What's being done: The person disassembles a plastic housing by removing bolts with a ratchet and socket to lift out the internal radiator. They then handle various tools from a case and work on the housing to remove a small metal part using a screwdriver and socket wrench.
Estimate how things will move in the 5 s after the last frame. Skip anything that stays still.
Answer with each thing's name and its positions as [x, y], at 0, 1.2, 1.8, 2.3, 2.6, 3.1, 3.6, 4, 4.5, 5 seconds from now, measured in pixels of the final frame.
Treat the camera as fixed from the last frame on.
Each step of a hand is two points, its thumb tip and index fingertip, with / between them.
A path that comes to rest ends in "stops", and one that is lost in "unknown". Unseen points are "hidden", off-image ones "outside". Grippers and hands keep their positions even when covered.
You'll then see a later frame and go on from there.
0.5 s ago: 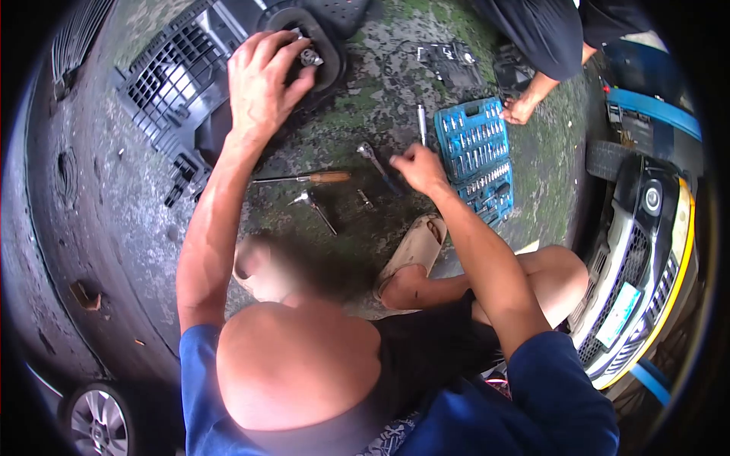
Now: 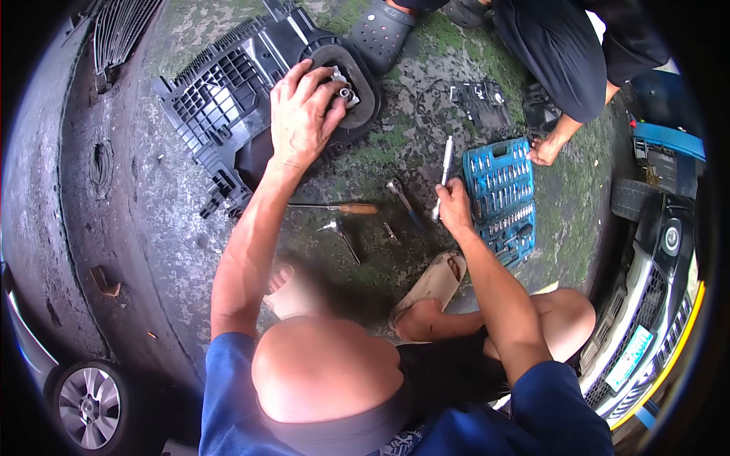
silver wrench with knurled handle: [445, 177] [390, 123] [393, 123] [382, 119] [376, 117] [399, 105] [457, 99] [409, 129] [430, 168] [428, 172]
left hand: [339, 100]/[340, 83] [340, 102]/[337, 82] [346, 101]/[344, 77] [343, 102]/[340, 83] [342, 102]/[338, 84] [342, 102]/[338, 84] [341, 100]/[337, 82] [339, 100]/[336, 81] [298, 128]/[291, 98] unknown
right hand: [436, 185]/[444, 186] [368, 142]/[367, 145] [374, 137]/[369, 142] [368, 136]/[361, 145] [369, 130]/[367, 141] [380, 119]/[375, 135] [421, 117]/[399, 120] [396, 139]/[396, 150] [411, 183]/[427, 169] [387, 193]/[400, 179]

